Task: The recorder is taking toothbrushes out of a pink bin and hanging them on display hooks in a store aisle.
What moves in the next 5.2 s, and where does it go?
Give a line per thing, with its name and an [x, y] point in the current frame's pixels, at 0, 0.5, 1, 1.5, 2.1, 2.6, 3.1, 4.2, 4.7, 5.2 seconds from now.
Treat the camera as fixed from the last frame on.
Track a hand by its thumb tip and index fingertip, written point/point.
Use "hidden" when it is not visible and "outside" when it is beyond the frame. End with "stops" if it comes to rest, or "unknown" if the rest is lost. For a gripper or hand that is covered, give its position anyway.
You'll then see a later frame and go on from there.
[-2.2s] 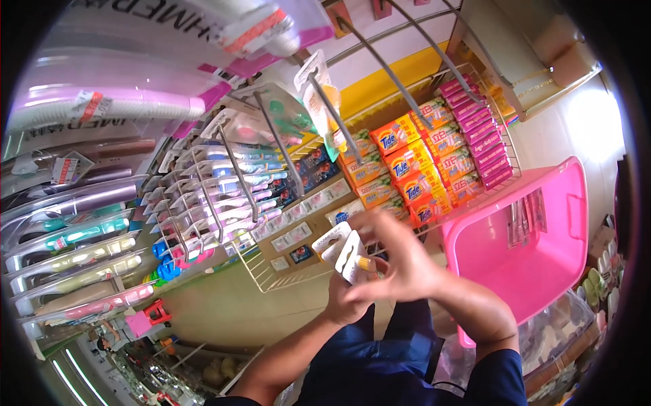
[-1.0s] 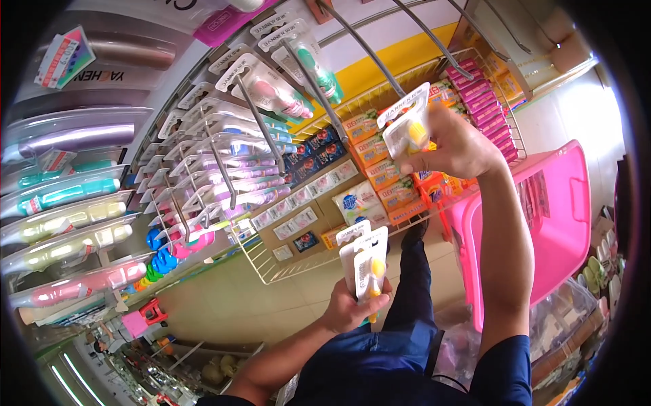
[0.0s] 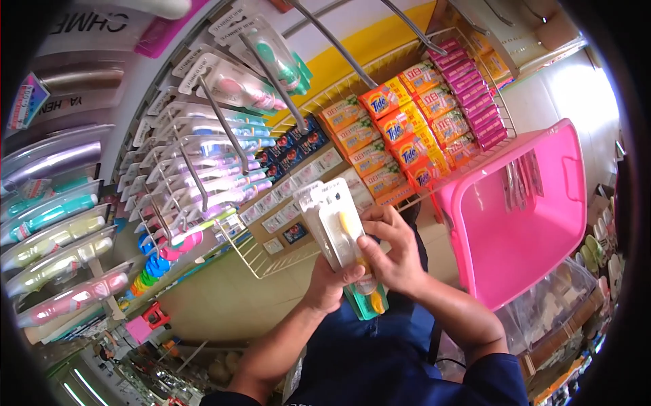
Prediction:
bunch of yellow toothbrush packs: [331, 244] [344, 273] [325, 256] [329, 266] [341, 253] [377, 278] [472, 292] [499, 206] hidden hidden
yellow toothbrush pack: [351, 244] [358, 277] [340, 260] [345, 271] [363, 252] [409, 286] [504, 295] hidden hidden hidden
green toothbrush packs: [273, 56] [267, 45] [274, 71] [330, 168] [401, 273] [471, 327] [541, 297] hidden hidden hidden
pink toothbrush packs: [239, 86] [239, 86] [239, 86] [239, 86] [239, 86] [239, 86] [239, 86] [239, 86] [239, 86] [243, 104]
left hand: [361, 269]/[361, 239] [366, 296]/[370, 273] [344, 280]/[353, 262] [348, 295]/[354, 252] [372, 293]/[372, 251] [415, 331]/[413, 265] [489, 301]/[488, 272] [493, 189]/[480, 187] [454, 258]/[454, 251] [366, 305]/[362, 290]
right hand: [362, 231]/[364, 219] [278, 69]/[296, 28] [307, 95]/[289, 68] [356, 162]/[325, 144] [405, 270]/[394, 236] [485, 292]/[456, 266] [516, 302]/[495, 255] [491, 193]/[490, 183] [466, 173]/[469, 156] [239, 96]/[246, 54]

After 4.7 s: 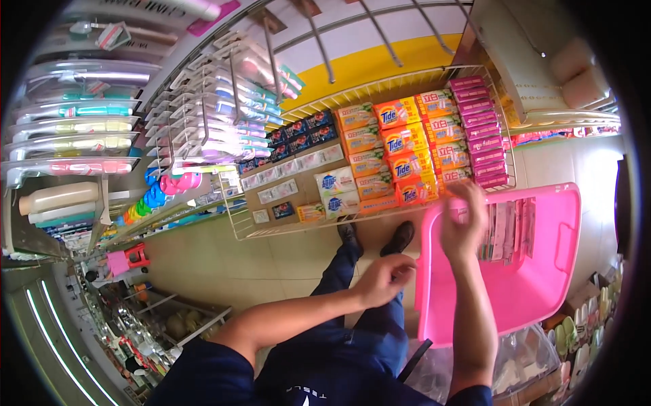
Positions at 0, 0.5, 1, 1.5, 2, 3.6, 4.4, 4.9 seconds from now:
pink toothbrush packs: [259, 66] [272, 81] [281, 102] [289, 108] [295, 110] [494, 244] hidden hidden
left hand: [415, 276]/[418, 270] [322, 291]/[325, 277] [315, 296]/[318, 284] [316, 295]/[319, 281] [325, 298]/[327, 281] [381, 314]/[382, 300] [250, 194]/[215, 172] [290, 267]/[271, 236]
right hand: [447, 198]/[454, 183] [273, 74]/[288, 43] [282, 64]/[297, 46] [298, 116]/[301, 98] [309, 116]/[310, 102] [485, 244]/[488, 240] [259, 107]/[272, 62] [241, 104]/[258, 73]

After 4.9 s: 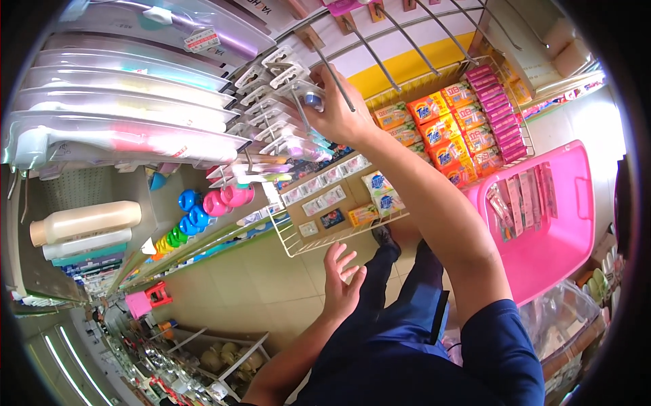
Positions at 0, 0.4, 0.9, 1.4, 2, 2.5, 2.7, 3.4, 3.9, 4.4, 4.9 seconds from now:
blue toothbrush pack: [310, 100] [308, 103] [334, 126] [337, 128] [341, 128] [334, 142] [350, 203] [360, 278] [333, 271] [318, 264] [322, 270]
blue toothbrush pack: hidden hidden hidden hidden [323, 111] [319, 120] [319, 120] [318, 131] [354, 181] [334, 277] [337, 278]
left hand: [364, 269]/[336, 243] [375, 275]/[359, 248] [390, 286]/[387, 272] [386, 248]/[384, 234] [369, 181]/[331, 148] [384, 253]/[369, 224] [374, 267]/[351, 242] [371, 292]/[372, 287] [362, 284]/[359, 274] [364, 298]/[356, 279] [367, 299]/[361, 287]
right hand: [301, 108]/[313, 76] [304, 113]/[314, 89] [339, 133]/[332, 114] [344, 132]/[336, 115] [347, 140]/[360, 126] [335, 156]/[356, 131] [349, 230]/[366, 197] [330, 128]/[329, 117] [368, 178]/[365, 172] [342, 137]/[343, 124] [312, 78]/[314, 73]

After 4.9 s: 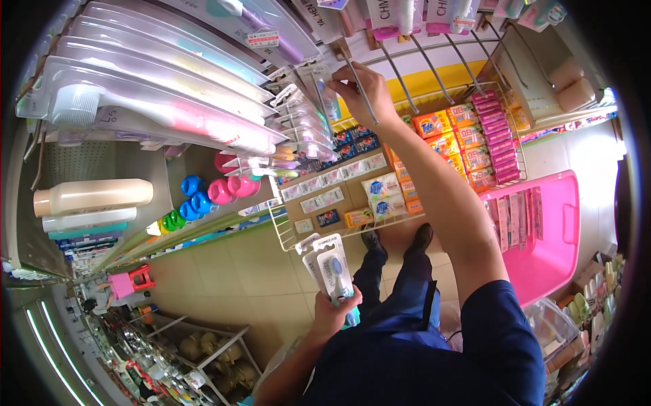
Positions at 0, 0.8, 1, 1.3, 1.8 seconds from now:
blue toothbrush pack: [316, 266] [319, 265] [322, 265] [321, 265] [298, 270]
blue toothbrush pack: [325, 91] [335, 107] [335, 106] [342, 113] [353, 265]
left hand: [359, 296]/[353, 285] [361, 296]/[355, 283] [364, 298]/[359, 286] [363, 298]/[357, 283] [352, 288]/[341, 265]
right hand: [331, 85]/[334, 80] [350, 105]/[349, 102] [350, 103]/[348, 102] [362, 111]/[359, 105] [344, 244]/[345, 242]

